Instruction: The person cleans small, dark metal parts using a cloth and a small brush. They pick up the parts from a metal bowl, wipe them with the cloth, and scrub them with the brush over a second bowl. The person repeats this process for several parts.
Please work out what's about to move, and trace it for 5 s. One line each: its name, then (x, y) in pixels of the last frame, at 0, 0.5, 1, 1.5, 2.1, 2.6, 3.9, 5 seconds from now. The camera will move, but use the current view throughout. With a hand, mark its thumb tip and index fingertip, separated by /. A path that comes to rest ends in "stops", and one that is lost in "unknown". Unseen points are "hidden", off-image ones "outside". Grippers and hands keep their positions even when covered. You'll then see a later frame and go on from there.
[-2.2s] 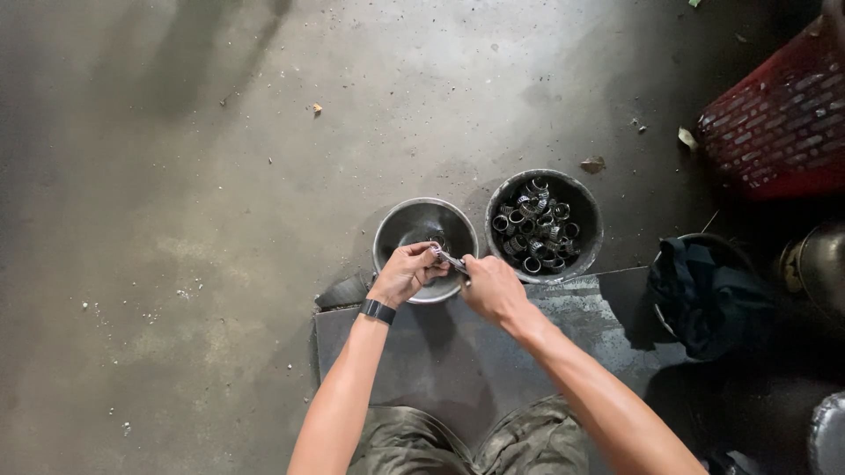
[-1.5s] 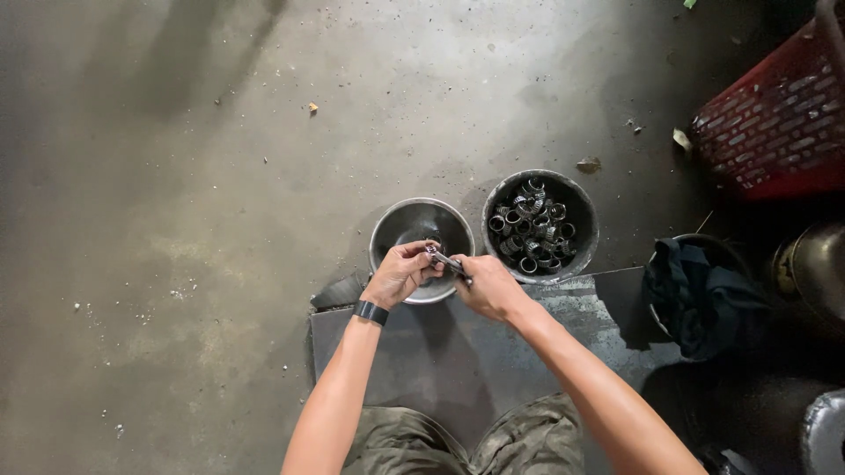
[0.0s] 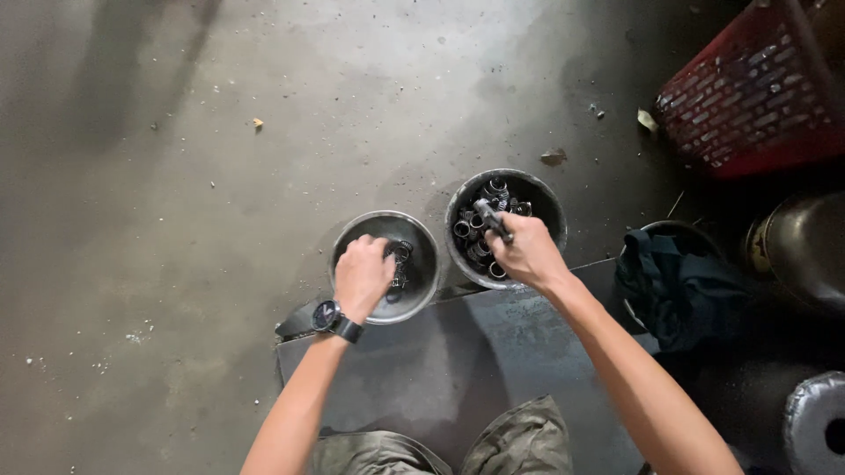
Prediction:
metal pliers: (494, 220) (508, 215) (446, 244) (439, 251) stops
small dark metal ring: hidden (481, 235) (421, 236) (419, 241) stops
left hand: (393, 258)/(388, 248) (475, 260)/(477, 253) (421, 246)/(416, 227) (409, 240)/(421, 231) (411, 246)/(425, 236) stops
right hand: (491, 234)/(497, 236) (495, 224)/(491, 216) (449, 259)/(449, 252) (446, 265)/(449, 256) (448, 269)/(448, 263) stops

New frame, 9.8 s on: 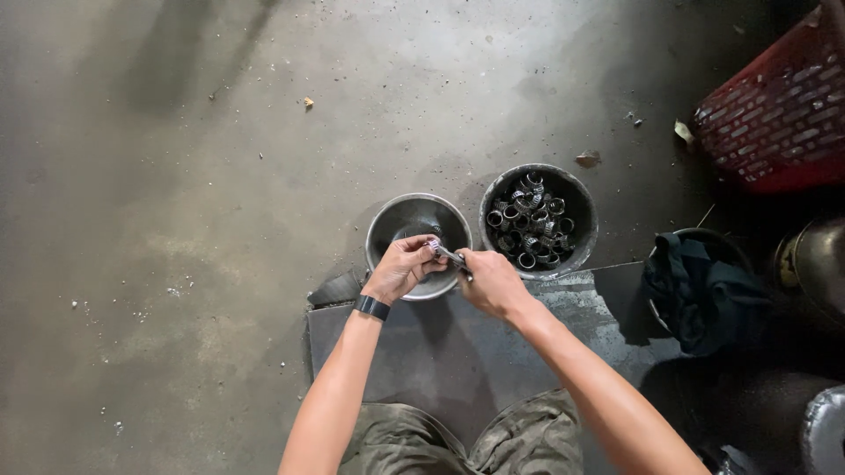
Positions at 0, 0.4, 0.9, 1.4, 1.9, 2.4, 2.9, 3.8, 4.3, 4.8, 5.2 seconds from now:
metal pliers: (453, 257) (454, 259) (455, 258) (457, 257) (460, 250) (501, 221) (521, 218) (472, 241) stops
small dark metal ring: (433, 245) (435, 246) (439, 246) (439, 244) (435, 246) (417, 251) (446, 203) stops
small dark metal ring: hidden hidden hidden hidden hidden hidden (481, 230) (453, 227) stops
left hand: (429, 246)/(437, 240) (432, 247)/(439, 242) (431, 246)/(439, 240) (431, 245)/(439, 238) (426, 242)/(433, 239) (397, 243)/(397, 243) (484, 260)/(483, 257) (456, 241)/(452, 219) (448, 233)/(456, 230) stops
right hand: (460, 273)/(461, 265) (468, 276)/(468, 266) (465, 275)/(466, 267) (459, 272)/(460, 262) (477, 267)/(479, 254) (505, 236)/(509, 236) (514, 225)/(513, 223) (476, 256)/(479, 251) (484, 261)/(490, 256) stops

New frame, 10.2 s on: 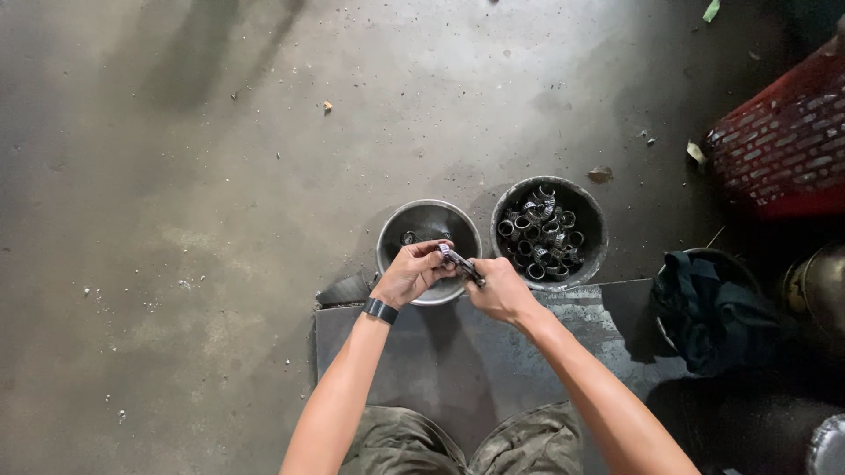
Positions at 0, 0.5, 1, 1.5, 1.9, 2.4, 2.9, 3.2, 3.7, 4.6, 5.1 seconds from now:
metal pliers: (465, 265) (467, 265) (465, 267) (466, 267) (465, 266) (467, 267) (467, 267) (464, 265) (469, 259) (525, 233) (535, 231)
small dark metal ring: (444, 249) (445, 249) (444, 252) (445, 251) (444, 251) (444, 253) (445, 254) (446, 256) (444, 247) (398, 252) hidden
left hand: (439, 253)/(449, 245) (440, 251)/(450, 243) (439, 253)/(450, 247) (440, 253)/(450, 246) (439, 254)/(449, 246) (440, 253)/(450, 246) (441, 254)/(450, 247) (441, 254)/(448, 248) (439, 250)/(447, 245) (397, 259)/(399, 252) (485, 253)/(482, 252)
right hand: (468, 282)/(471, 277) (469, 281)/(468, 273) (469, 283)/(470, 278) (469, 281)/(473, 277) (468, 281)/(468, 273) (468, 283)/(468, 274) (469, 283)/(470, 273) (470, 279)/(473, 272) (486, 278)/(484, 261) (521, 242)/(525, 243) (521, 233)/(518, 228)

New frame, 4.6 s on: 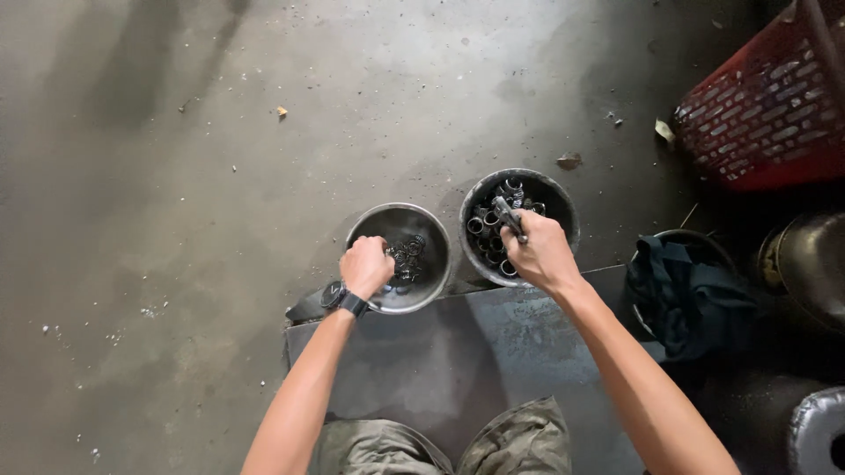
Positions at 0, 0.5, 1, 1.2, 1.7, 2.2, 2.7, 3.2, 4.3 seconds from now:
metal pliers: (510, 219) (519, 217) (489, 230) (456, 246) (448, 249) stops
small dark metal ring: hidden (470, 222) (440, 229) (426, 232) stops
left hand: (384, 254)/(386, 246) (473, 242)/(470, 241) (442, 242)/(439, 228) (429, 245)/(421, 223) (420, 239)/(429, 228) stops
right hand: (505, 229)/(510, 230) (504, 220)/(501, 215) (482, 240)/(478, 230) (460, 261)/(455, 248) (452, 265)/(456, 258) (457, 262)/(462, 253) (459, 263)/(461, 257) (458, 265)/(463, 257) (454, 267)/(452, 255)

